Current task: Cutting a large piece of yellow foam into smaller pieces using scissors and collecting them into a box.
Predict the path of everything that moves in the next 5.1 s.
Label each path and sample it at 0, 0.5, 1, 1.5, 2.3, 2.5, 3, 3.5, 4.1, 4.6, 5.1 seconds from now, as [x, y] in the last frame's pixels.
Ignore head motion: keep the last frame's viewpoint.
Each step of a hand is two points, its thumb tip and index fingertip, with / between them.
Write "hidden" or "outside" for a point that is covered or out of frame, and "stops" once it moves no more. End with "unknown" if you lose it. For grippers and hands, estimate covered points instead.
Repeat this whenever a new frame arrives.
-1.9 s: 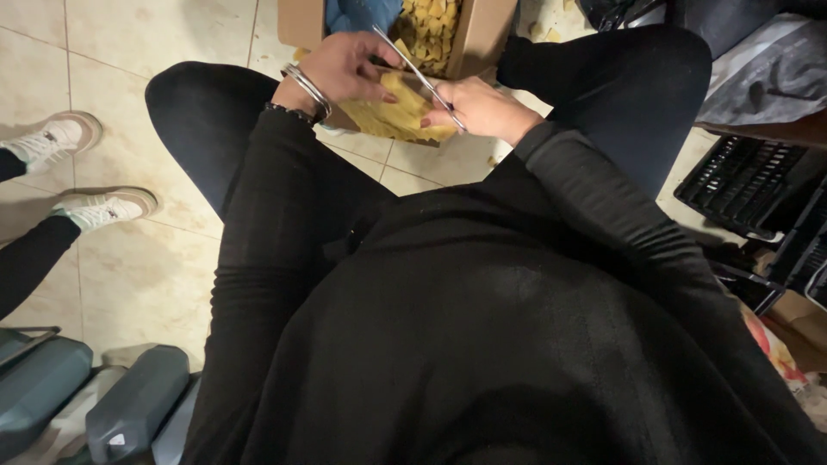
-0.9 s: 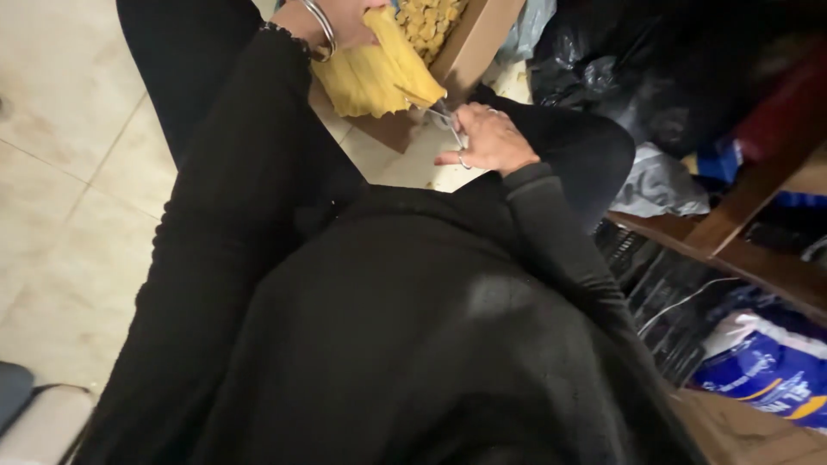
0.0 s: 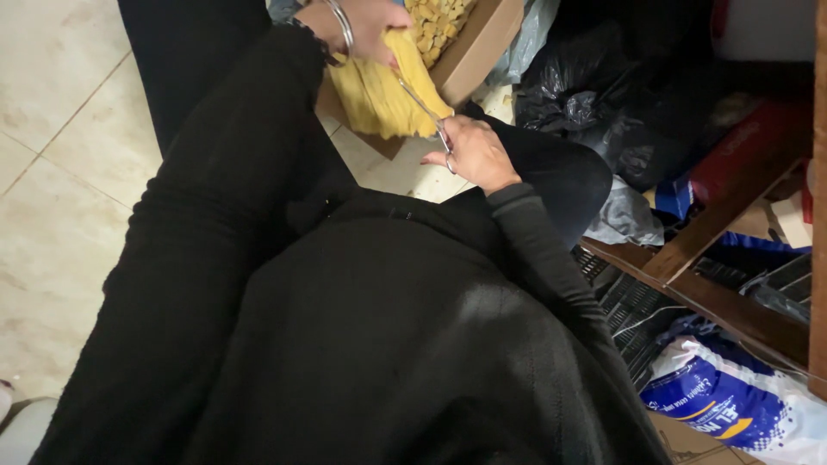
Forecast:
metal scissors: [435, 119] [437, 109] [442, 110] [446, 112] [443, 95] [442, 100] [466, 109] [478, 89] [478, 93] [466, 93] [462, 97]
large yellow foam sheet: [385, 88] [387, 82] [397, 78] [395, 78] [405, 92] [404, 100] [386, 91] [400, 102] [384, 101] [385, 104] [385, 110]
yellow foam strip: hidden hidden hidden hidden hidden hidden [446, 28] [452, 49] [426, 31] [430, 47] [433, 54]
left hand: [389, 70]/[385, 48] [390, 58]/[387, 28] [399, 60]/[400, 11] [398, 55]/[399, 25] [410, 78]/[424, 27] [403, 74]/[438, 55] [385, 67]/[420, 33] [387, 53]/[419, 56] [356, 65]/[396, 41] [360, 68]/[399, 52] [366, 76]/[406, 61]
right hand: [425, 164]/[450, 141] [427, 155]/[453, 142] [429, 156]/[454, 143] [441, 158]/[447, 152] [424, 146]/[456, 127] [425, 147]/[461, 131] [452, 148]/[459, 146] [463, 113]/[462, 126] [465, 109]/[458, 127] [442, 116]/[453, 127] [446, 119]/[446, 123]

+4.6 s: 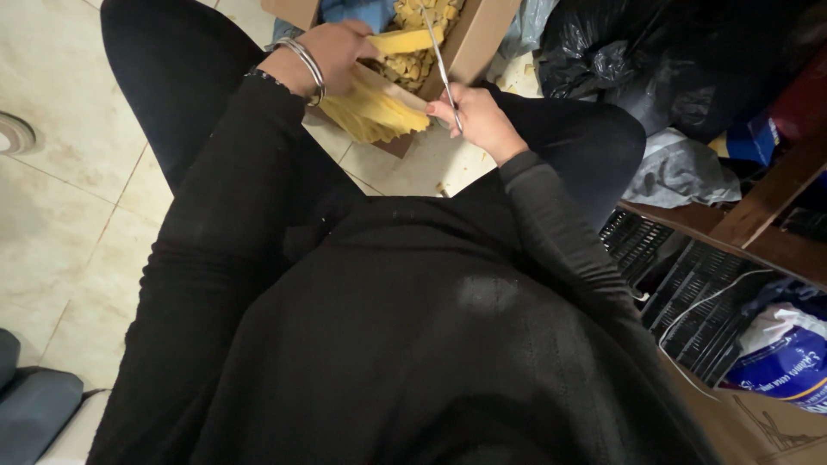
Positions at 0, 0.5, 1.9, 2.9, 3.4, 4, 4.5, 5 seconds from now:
metal scissors: [446, 80] [442, 85] [434, 96] [433, 90] stops
large yellow foam sheet: [371, 108] [373, 115] [375, 119] stops
yellow foam strip: [403, 41] [408, 48] [397, 53] [398, 51] [404, 54] [408, 60] [405, 46] [407, 54]
left hand: [339, 79]/[375, 54] [347, 86]/[383, 61] [347, 88]/[380, 64] [354, 93]/[383, 72] [354, 107]/[399, 66] [360, 99]/[403, 73] [361, 93]/[393, 62] [374, 101]/[401, 66]
right hand: [426, 109]/[441, 117] [427, 112]/[435, 114] [422, 125]/[433, 126] [414, 119]/[430, 127] [414, 119]/[430, 125] [415, 124]/[433, 126] [418, 113]/[428, 124] [413, 121]/[431, 125]

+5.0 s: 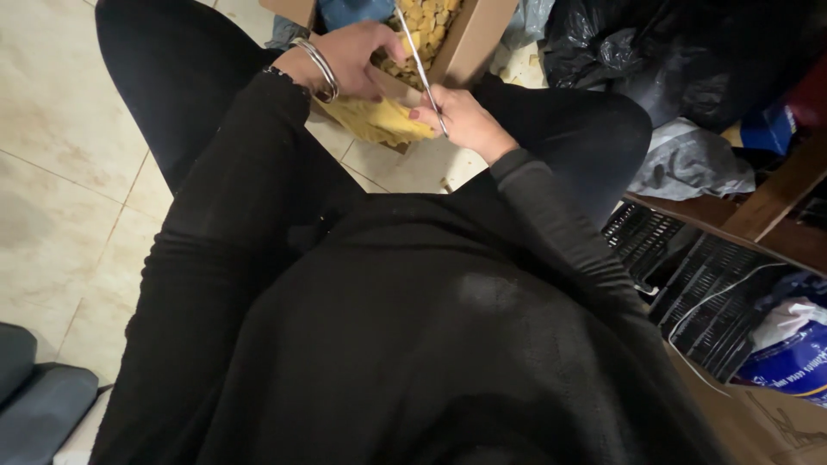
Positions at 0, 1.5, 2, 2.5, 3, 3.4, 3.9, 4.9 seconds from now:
metal scissors: [425, 80] [432, 72] [466, 60] [478, 127] [476, 110] [459, 115] [460, 102] [463, 113]
large yellow foam sheet: [376, 116] [378, 107] [387, 85] [393, 66] [392, 66] [396, 91] [411, 91] [419, 114]
left hand: [370, 96]/[396, 59] [396, 77]/[407, 24] [393, 77]/[384, 42] [386, 47]/[378, 31] [390, 27]/[382, 22] [403, 68]/[395, 45] [400, 66]/[390, 44] [387, 88]/[425, 75]
right hand: [410, 115]/[429, 118] [412, 115]/[416, 92] [439, 96]/[442, 82] [462, 175]/[496, 131] [470, 159]/[506, 133] [447, 166]/[459, 92] [460, 139]/[481, 114] [462, 142]/[493, 120]

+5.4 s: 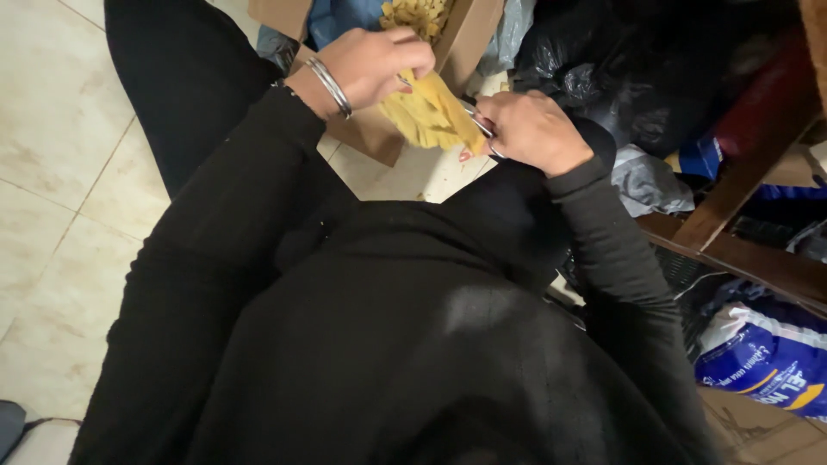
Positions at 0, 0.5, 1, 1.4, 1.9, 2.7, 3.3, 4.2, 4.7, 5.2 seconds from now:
metal scissors: [477, 120] [470, 114] [457, 78] [446, 83] [445, 83] [442, 85] [437, 89] [439, 89] [442, 85] [434, 94]
large yellow foam sheet: [420, 111] [366, 80] [365, 85] [364, 85] [371, 94] [380, 91] [383, 95] [392, 93] stops
yellow foam strip: [452, 110] [423, 27] [412, 26] [393, 32] [411, 45] [410, 43] [420, 50] [417, 49] [423, 44] [418, 49]
left hand: [405, 84]/[409, 70] [370, 30]/[373, 11] [360, 40]/outside [350, 33]/[346, 11] [376, 43]/[370, 27] [385, 51]/[384, 28] [397, 54]/[395, 31] [398, 56]/[394, 33] [405, 53]/[407, 20] [396, 55]/[407, 34]
right hand: [491, 137]/[494, 123] [464, 149]/[463, 164] [439, 95]/[445, 113] [432, 105]/[433, 118] [429, 104]/[432, 118] [422, 104]/[429, 121] [421, 110]/[421, 115] [426, 109]/[421, 113] [422, 104]/[429, 123] [425, 119]/[421, 125]

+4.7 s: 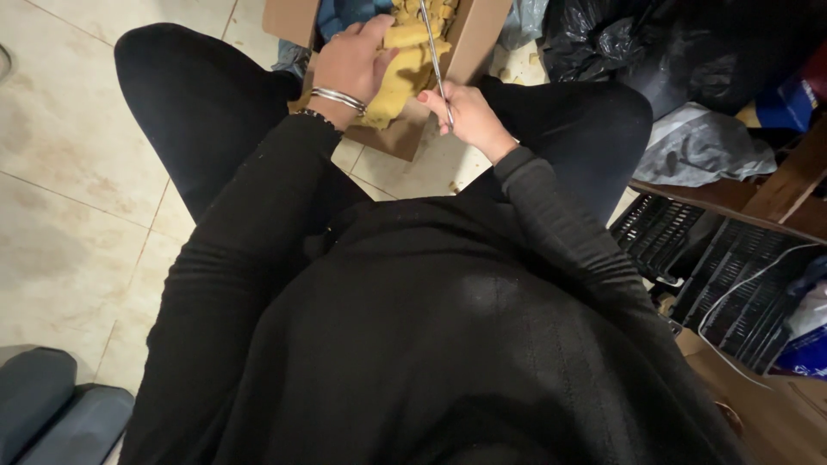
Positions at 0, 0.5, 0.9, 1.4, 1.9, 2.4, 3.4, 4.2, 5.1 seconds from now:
metal scissors: [437, 72] [430, 84] [432, 75] [432, 79] [433, 83] [428, 81] stops
yellow foam strip: [408, 35] [404, 41] [402, 35] [410, 45] [396, 32] [401, 42] [404, 49] [405, 55] [409, 57]
left hand: [392, 49]/[387, 15] [385, 53]/[387, 29] [382, 48]/[385, 28] [395, 58]/[396, 37] [384, 45]/[380, 27] [394, 50]/[389, 37] [399, 53]/[392, 52] [396, 55]/[394, 56] [399, 55]/[406, 57]
right hand: [419, 96]/[432, 114] [420, 112]/[425, 117] [413, 102]/[428, 114] [417, 106]/[425, 106] [423, 102]/[431, 123] [412, 112]/[425, 122] [419, 129]/[444, 117] [419, 122]/[428, 123] [415, 118]/[433, 120]

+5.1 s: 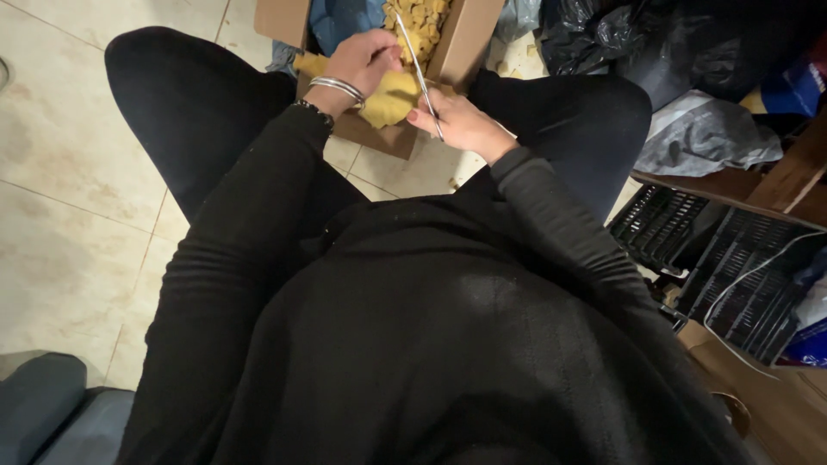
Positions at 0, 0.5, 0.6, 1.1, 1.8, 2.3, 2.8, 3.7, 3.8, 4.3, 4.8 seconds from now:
metal scissors: [421, 83] [421, 81] [421, 83] [420, 84] [447, 62] [468, 59] [506, 96] [494, 95] [488, 100] [485, 88] [478, 90]
large yellow foam sheet: [389, 97] [389, 95] [389, 96] [390, 100] [395, 90] [405, 80] [411, 74] [400, 95] [409, 97] [406, 92] [393, 82]
yellow foam strip: [402, 53] [392, 42] [390, 36] hidden hidden hidden hidden hidden hidden hidden hidden
left hand: [391, 52]/[398, 53] [389, 54]/[386, 53] [385, 49]/[382, 46] [399, 64]/[393, 62] [413, 61]/[395, 25] [395, 77]/[385, 45] [389, 73]/[386, 39] [398, 74]/[384, 40] [408, 83]/[387, 64] [396, 81]/[385, 42] [393, 56]/[384, 39]
right hand: [409, 115]/[428, 116] [407, 117]/[424, 125] [409, 119]/[422, 125] [405, 126]/[437, 119] [419, 105]/[437, 37] [449, 97]/[464, 74] [499, 164]/[525, 96] [500, 150]/[531, 102] [492, 159]/[520, 108] [486, 142]/[507, 90] [487, 155]/[516, 99]

